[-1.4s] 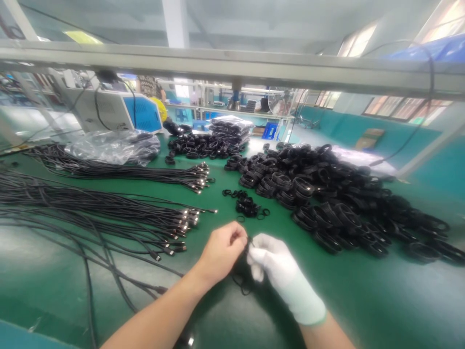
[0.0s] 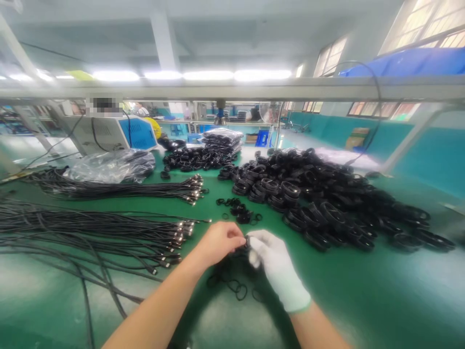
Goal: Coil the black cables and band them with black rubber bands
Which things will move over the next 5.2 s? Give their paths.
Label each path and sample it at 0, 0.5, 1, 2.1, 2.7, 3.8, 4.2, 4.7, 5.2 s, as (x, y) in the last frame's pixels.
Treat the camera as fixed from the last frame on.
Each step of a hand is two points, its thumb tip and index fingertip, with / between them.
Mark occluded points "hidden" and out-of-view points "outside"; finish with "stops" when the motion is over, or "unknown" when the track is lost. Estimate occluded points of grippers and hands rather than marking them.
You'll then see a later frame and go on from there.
black rubber band: (246, 241) (246, 243) (244, 243) (238, 246) hidden hidden hidden hidden hidden
black rubber band: hidden hidden hidden hidden hidden (270, 229) (266, 229) (280, 232) (271, 223)
left hand: (242, 239)/(244, 239) (225, 229)/(230, 229) (238, 240)/(243, 244) (219, 231)/(224, 230) (224, 251)/(228, 249) (261, 218)/(264, 218) (260, 222)/(263, 225) (266, 214)/(267, 220) (270, 228)/(270, 226)
right hand: (248, 237)/(247, 238) (250, 236)/(247, 241) (248, 238)/(240, 244) (242, 247)/(240, 249) (244, 249)/(244, 254) (272, 225)/(268, 229) (270, 224)/(270, 232) (286, 228)/(285, 240) (277, 223)/(277, 234)

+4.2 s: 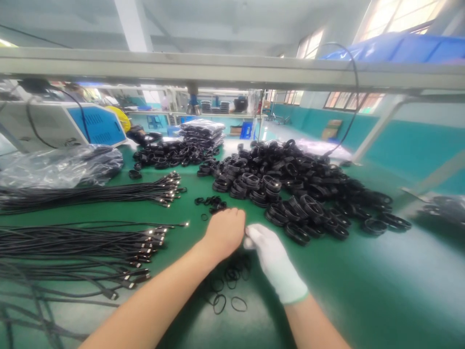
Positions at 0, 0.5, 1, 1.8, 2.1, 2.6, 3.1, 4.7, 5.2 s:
black cable: (42, 305) (42, 305) (42, 305) (42, 305) (42, 305) (42, 305) (42, 305) (42, 305) outside
black rubber band: (246, 233) (258, 239) (248, 228) hidden hidden hidden hidden hidden hidden
black rubber band: hidden hidden hidden hidden hidden (241, 234) (207, 253) hidden hidden
left hand: (239, 224)/(243, 227) (243, 218)/(245, 224) (248, 234)/(248, 231) (233, 211)/(236, 215) (240, 212)/(244, 215) (235, 234)/(238, 239) (203, 256)/(207, 257) (173, 237)/(178, 240) (45, 339)/(68, 328)
right hand: (249, 227)/(250, 235) (264, 235)/(264, 247) (255, 228)/(255, 240) (249, 244)/(258, 255) (250, 234)/(261, 248) (244, 238)/(242, 243) (233, 255)/(238, 264) (240, 245)/(239, 245) unknown

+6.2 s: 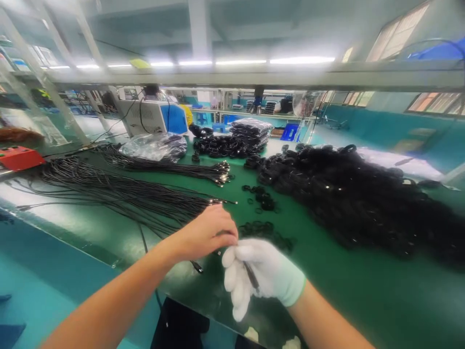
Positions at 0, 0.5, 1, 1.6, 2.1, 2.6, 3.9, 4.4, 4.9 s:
black cable: (207, 238) (254, 224) (270, 257) (267, 236) (278, 246) (270, 257) (260, 243) (234, 281) (245, 260)
left hand: (237, 239)/(239, 240) (251, 226)/(252, 232) (242, 263)/(243, 267) (256, 227)/(251, 229) unknown
right hand: (242, 251)/(226, 266) (253, 258)/(231, 274) (306, 202)/(295, 197) (263, 249)/(237, 252) (274, 217)/(265, 216) (271, 251)/(238, 241) (264, 222)/(251, 215) (236, 266)/(221, 269) (247, 240)/(236, 230)

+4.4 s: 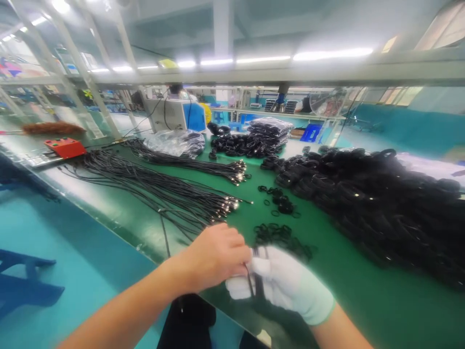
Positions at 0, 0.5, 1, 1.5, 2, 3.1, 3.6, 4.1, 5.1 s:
black cable: (256, 278) (263, 259) (269, 248) (260, 273) (255, 276) hidden hidden (245, 286) (270, 257)
left hand: (249, 266)/(240, 265) (240, 239)/(244, 249) (253, 255)/(249, 265) (258, 246)/(252, 249) (248, 243)/(252, 247) (242, 273)/(252, 259) unknown
right hand: (255, 263)/(239, 264) (267, 240)/(254, 228) (270, 229)/(261, 219) (257, 258)/(242, 259) (254, 256)/(242, 261) unknown

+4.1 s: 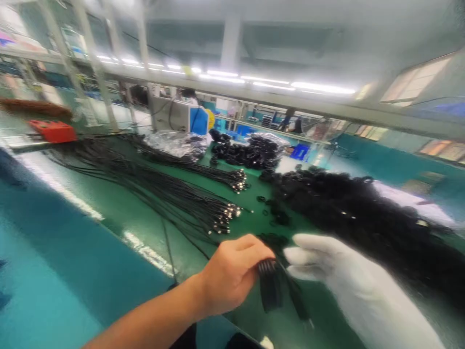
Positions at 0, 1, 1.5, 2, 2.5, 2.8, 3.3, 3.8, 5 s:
black cable: (270, 283) (282, 261) (282, 264) (281, 266) (306, 248) (301, 246) (315, 246) (305, 245) (309, 252)
black rubber band: hidden hidden hidden hidden hidden (265, 232) (297, 244) (280, 245) (296, 245)
left hand: (259, 262)/(280, 264) (270, 244)/(275, 244) (268, 251)/(273, 252) (267, 251)/(275, 256) (259, 233)/(261, 234) (264, 232)/(264, 234) (282, 235)/(278, 243) (276, 259)/(286, 246) (291, 238)/(290, 233)
right hand: (310, 278)/(294, 249) (279, 255)/(264, 250) (273, 269)/(269, 271) (274, 265)/(263, 265) (303, 237)/(292, 234) (292, 237)/(286, 233) (318, 255)/(297, 242) (292, 252)/(288, 234) (310, 265)/(291, 236)

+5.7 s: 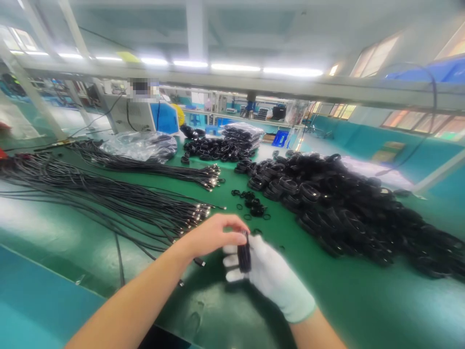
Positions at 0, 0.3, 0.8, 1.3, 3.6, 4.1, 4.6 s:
black cable: (119, 254) (119, 254) (119, 254) (119, 254) (119, 254) (121, 267) (104, 249)
left hand: (245, 241)/(250, 235) (240, 237)/(239, 242) (233, 243)/(239, 240) (237, 237)/(244, 230) (81, 282)/(92, 281) (126, 268)/(132, 269) (108, 240)/(117, 238)
right hand: (251, 239)/(230, 243) (241, 257)/(235, 236) (237, 265)/(231, 245) (248, 253)/(235, 243) unknown

